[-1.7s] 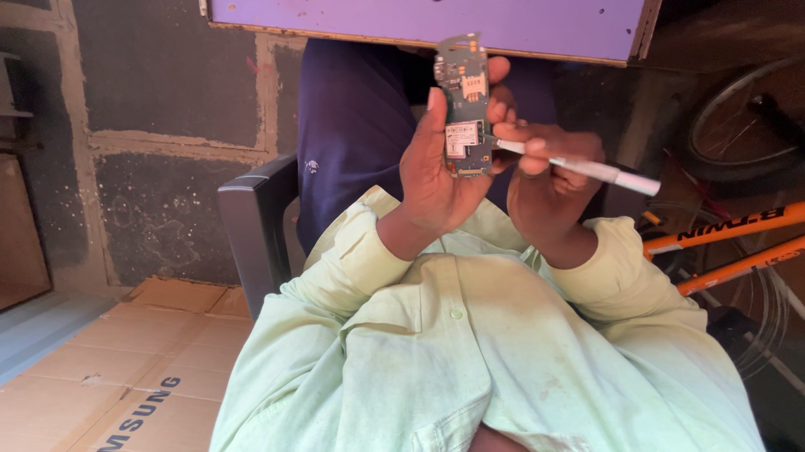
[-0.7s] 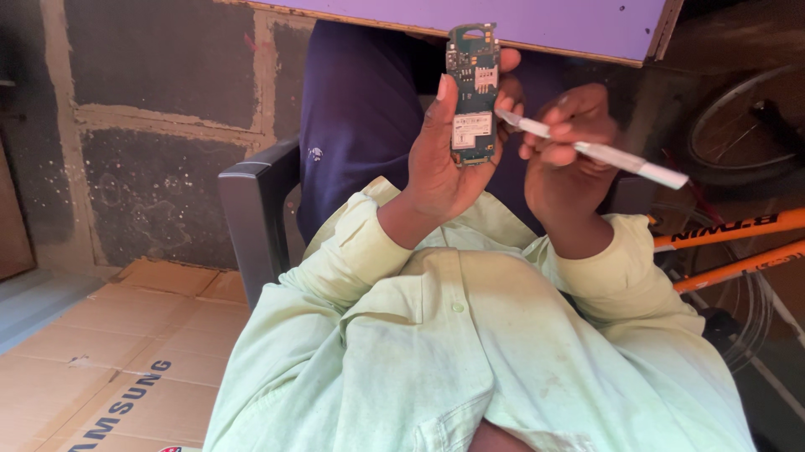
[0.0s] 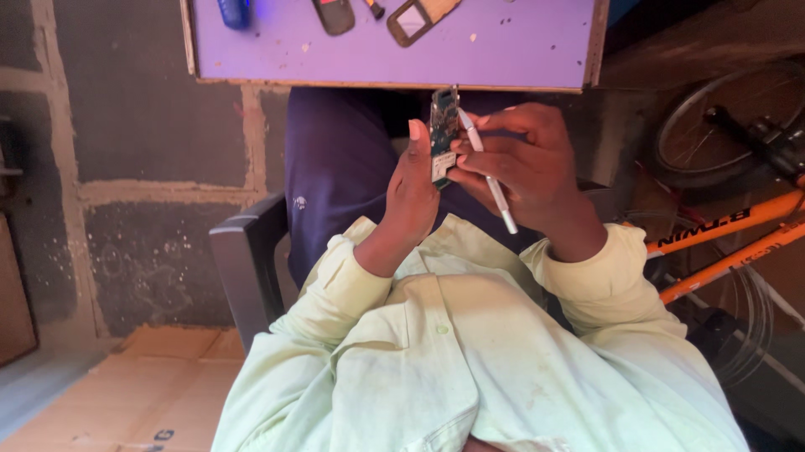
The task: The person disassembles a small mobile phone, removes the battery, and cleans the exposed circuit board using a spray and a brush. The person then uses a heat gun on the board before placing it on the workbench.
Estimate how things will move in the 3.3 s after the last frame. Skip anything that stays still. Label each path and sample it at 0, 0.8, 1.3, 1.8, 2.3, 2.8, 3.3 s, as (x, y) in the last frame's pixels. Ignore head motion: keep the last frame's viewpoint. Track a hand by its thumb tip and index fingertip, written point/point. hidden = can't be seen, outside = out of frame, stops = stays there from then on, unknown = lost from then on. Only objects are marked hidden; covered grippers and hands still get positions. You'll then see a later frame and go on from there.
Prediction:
green phone circuit board: (444, 134) (460, 132) (460, 136) (455, 136) (455, 137) (461, 132) (464, 133)
silver craft knife: (488, 173) (501, 172) (506, 172) (504, 175) (507, 174) (519, 171) (521, 149)
small metal shield cover with white label: (443, 164) (457, 162) (458, 165) (454, 164) (455, 164) (462, 164) (466, 162)
left hand: (409, 128)/(464, 125) (434, 122)/(482, 132) (433, 126)/(478, 138) (426, 122)/(477, 134) (425, 122)/(476, 134) (433, 121)/(484, 131) (436, 123)/(480, 130)
right hand: (449, 174)/(468, 158) (461, 162)/(493, 158) (462, 169)/(495, 155) (461, 170)/(494, 155) (463, 170)/(495, 152) (475, 171)/(516, 149) (472, 173)/(513, 134)

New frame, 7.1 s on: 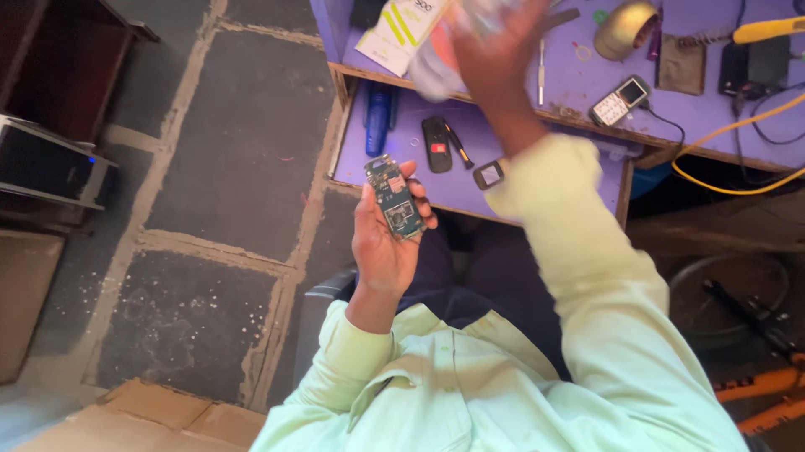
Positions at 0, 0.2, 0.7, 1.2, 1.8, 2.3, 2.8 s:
green phone circuit board: (394, 197) (437, 195) (486, 195) (485, 201) (489, 209) (480, 199) (474, 192)
clear spray bottle: hidden (539, 191) (520, 274) (524, 265) (529, 244) (521, 270) (514, 265)
left hand: (366, 190)/(411, 169) (405, 181)/(455, 165) (456, 184)/(506, 176) (456, 189)/(506, 182) (465, 197)/(507, 189) (453, 186)/(497, 179) (448, 180)/(492, 172)

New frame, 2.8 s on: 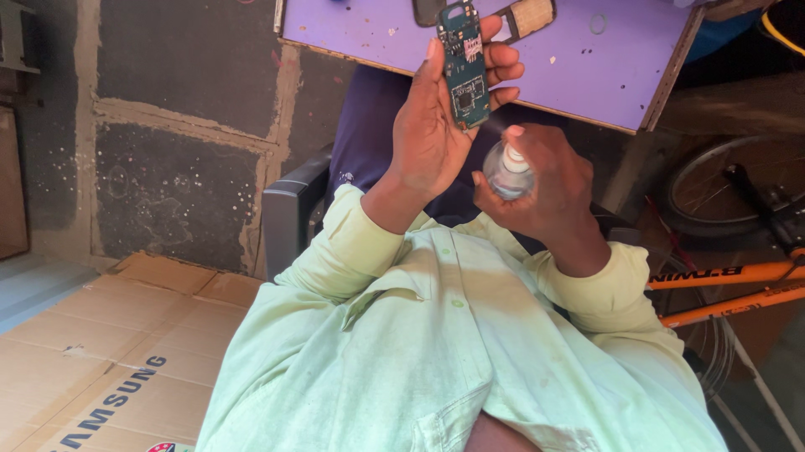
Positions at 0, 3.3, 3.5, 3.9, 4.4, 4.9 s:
green phone circuit board: (463, 65) (404, 90) (409, 111) (452, 90) (495, 114) (503, 120)
clear spray bottle: (509, 169) hidden outside hidden hidden hidden
light blue toothbrush: hidden hidden hidden (541, 138) (544, 157) (535, 163)
left hand: (425, 48)/(491, 34) (373, 61)/(425, 46) (376, 71)/(432, 61) (418, 60)/(468, 22) (463, 75)/(515, 60) (474, 81)/(526, 59)

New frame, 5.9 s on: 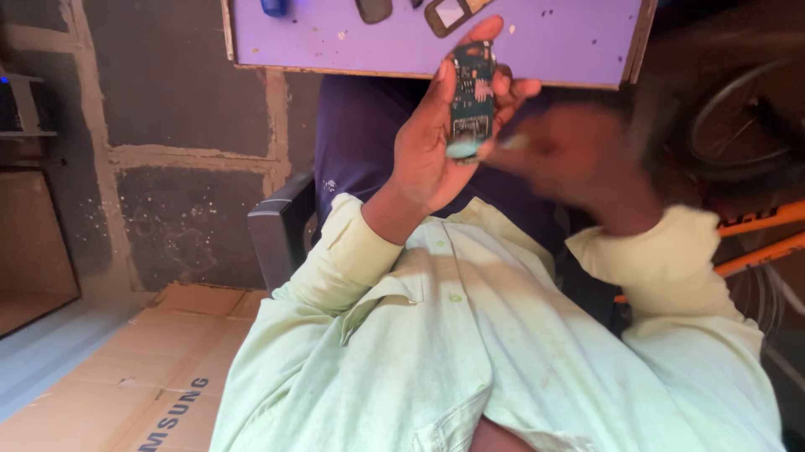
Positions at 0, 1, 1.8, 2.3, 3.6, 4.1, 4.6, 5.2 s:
green phone circuit board: (472, 100) (464, 97) (472, 111) (479, 130) (462, 205) (473, 192) (485, 178) (493, 173)
light blue toothbrush: (513, 143) (512, 137) (547, 121) (571, 107) (551, 158) (565, 144) (581, 141) (584, 143)
left hand: (440, 64)/(489, 37) (429, 64)/(479, 36) (442, 76)/(496, 44) (455, 91)/(510, 61) (473, 153)/(516, 188) (484, 178)/(513, 176) (480, 167)/(516, 166) (496, 182)/(520, 154)
right hand: (526, 143)/(500, 141) (512, 155)/(527, 153) (539, 128)/(513, 119) (570, 118)/(544, 110) (526, 175)/(503, 174) (533, 183)/(518, 183) (539, 157)/(529, 157) (533, 166)/(538, 162)

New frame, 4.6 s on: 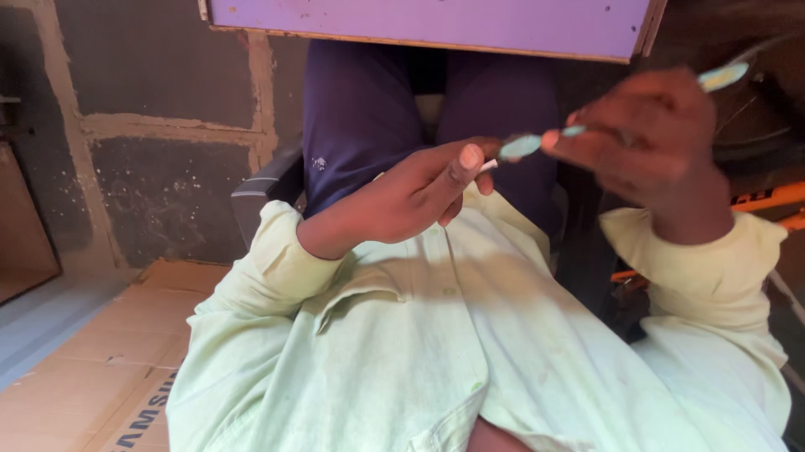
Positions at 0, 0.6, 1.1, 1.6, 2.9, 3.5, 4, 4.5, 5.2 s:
green phone circuit board: (484, 166) (493, 161) (479, 185) (469, 183) (453, 182) (469, 177) (475, 167) (460, 111) (475, 55)
light blue toothbrush: (591, 126) (594, 128) (558, 144) (563, 140) (516, 131) (532, 125) (546, 123) (550, 105) (513, 134)
left hand: (479, 155)/(518, 152) (497, 173)/(523, 140) (469, 132)/(530, 146) (450, 147)/(510, 114) (410, 163)/(492, 111) (438, 141)/(519, 107) (428, 130)/(515, 101) (425, 70)/(476, 34) (429, 15)/outside
right hand: (544, 143)/(533, 142) (537, 152)/(543, 148) (540, 166)/(539, 164) (540, 142)/(539, 149) (509, 147)/(526, 141) (519, 128)/(542, 126) (526, 134)/(547, 130) (499, 129)/(510, 125) (511, 128)/(523, 135)

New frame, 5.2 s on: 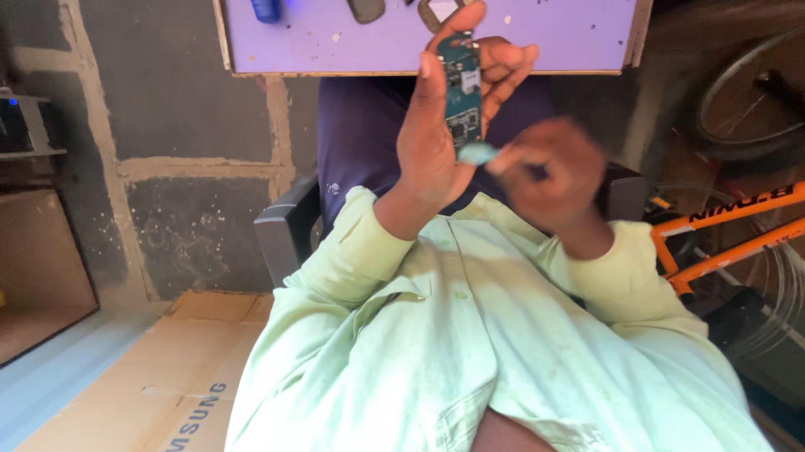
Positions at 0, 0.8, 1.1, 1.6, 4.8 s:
green phone circuit board: (462, 93) (451, 103) (458, 103) (452, 104) (548, 8)
light blue toothbrush: (506, 157) (496, 144) (509, 124) (482, 154) outside
left hand: (417, 64)/(473, 26) (404, 83)/(460, 36) (412, 79)/(466, 43) (387, 79)/(465, 43) (539, 40)/outside
right hand: (504, 151)/(515, 157) (489, 142)/(502, 143) (491, 127)/(505, 130) (482, 153)/(492, 144) unknown

